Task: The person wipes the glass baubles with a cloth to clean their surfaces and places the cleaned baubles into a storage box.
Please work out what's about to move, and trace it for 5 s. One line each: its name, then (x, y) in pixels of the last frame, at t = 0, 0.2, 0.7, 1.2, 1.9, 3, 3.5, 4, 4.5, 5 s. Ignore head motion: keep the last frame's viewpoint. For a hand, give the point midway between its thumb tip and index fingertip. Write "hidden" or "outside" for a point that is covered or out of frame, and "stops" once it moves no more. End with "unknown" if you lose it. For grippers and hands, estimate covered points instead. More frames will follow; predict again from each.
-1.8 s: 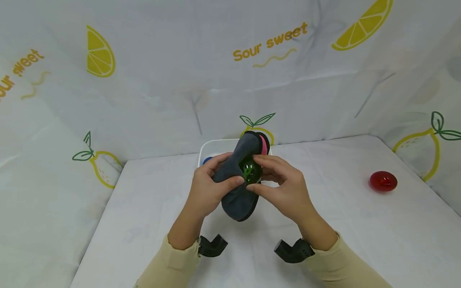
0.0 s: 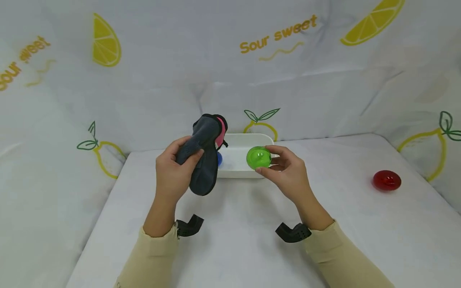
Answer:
dark gray and pink cloth: (205, 150) (190, 151) (177, 161) (182, 176) stops
green glass bauble: (259, 158) (261, 155) (254, 155) (243, 154) (238, 160) (230, 164) stops
red glass bauble: (387, 181) (387, 181) (387, 181) (387, 181) (387, 181) (387, 181) (387, 181) (387, 181) (389, 182) (398, 188)
left hand: (203, 145) (191, 147) (182, 163) (194, 186) (197, 195) stops
right hand: (266, 160) (269, 156) (261, 157) (249, 154) (243, 158) (262, 148) (334, 147) (380, 169) (394, 179) (409, 195)

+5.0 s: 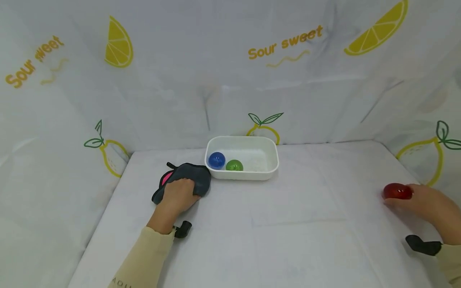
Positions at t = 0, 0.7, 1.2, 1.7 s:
dark gray and pink cloth: (185, 176) (188, 176) (173, 184) (204, 168)
red glass bauble: (397, 192) (389, 190) (353, 171) (304, 159)
left hand: (201, 195) (199, 188) (182, 181) (203, 164)
right hand: (406, 200) (400, 196) (359, 172) (304, 157)

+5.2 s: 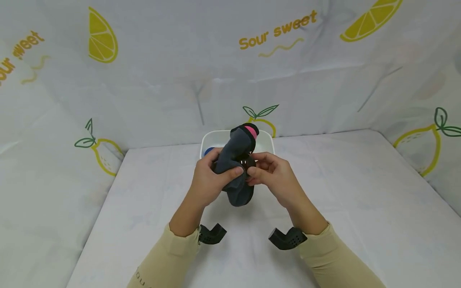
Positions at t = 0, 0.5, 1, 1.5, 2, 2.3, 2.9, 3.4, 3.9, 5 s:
left hand: (243, 162) (234, 156) (242, 157) (242, 157) (247, 162) (248, 163) (243, 160) (245, 162) (247, 162) (242, 159)
right hand: (252, 164) (247, 173) (252, 169) (249, 169) (252, 167) (252, 168) (250, 172) (253, 168) stops

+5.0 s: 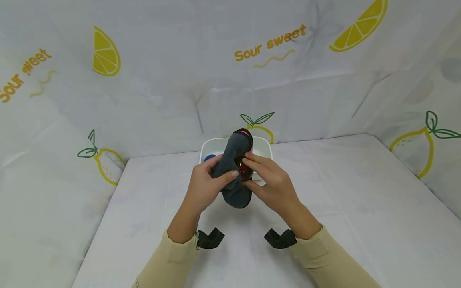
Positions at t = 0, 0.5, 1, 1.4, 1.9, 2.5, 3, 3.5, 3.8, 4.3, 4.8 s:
left hand: (239, 164) (240, 165) (241, 165) (242, 166) (244, 167) (243, 165) (243, 165) (242, 165) (244, 165) (245, 168) (248, 168)
right hand: (250, 173) (248, 175) (250, 173) (252, 169) (253, 171) (252, 169) (253, 174) (254, 176) (254, 174) (258, 176) (264, 169)

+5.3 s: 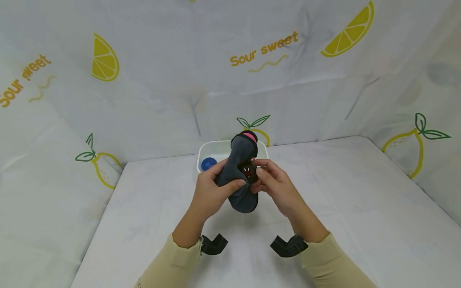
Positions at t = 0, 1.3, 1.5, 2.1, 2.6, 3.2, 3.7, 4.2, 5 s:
right hand: (260, 168) (260, 175) (260, 176) (260, 176) (259, 177) (256, 175) (256, 177) (259, 171) (259, 171)

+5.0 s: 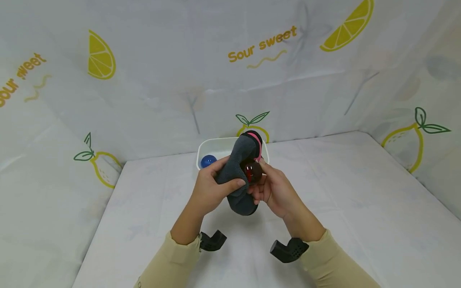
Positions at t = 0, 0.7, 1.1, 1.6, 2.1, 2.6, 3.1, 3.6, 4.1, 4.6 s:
left hand: (247, 168) (242, 164) (241, 164) (241, 164) (243, 165) (242, 166) (246, 170) (244, 165) (241, 164) (240, 163)
right hand: (259, 169) (255, 165) (252, 171) (251, 172) (252, 173) (252, 175) (250, 180) (252, 173) (250, 176) (250, 177)

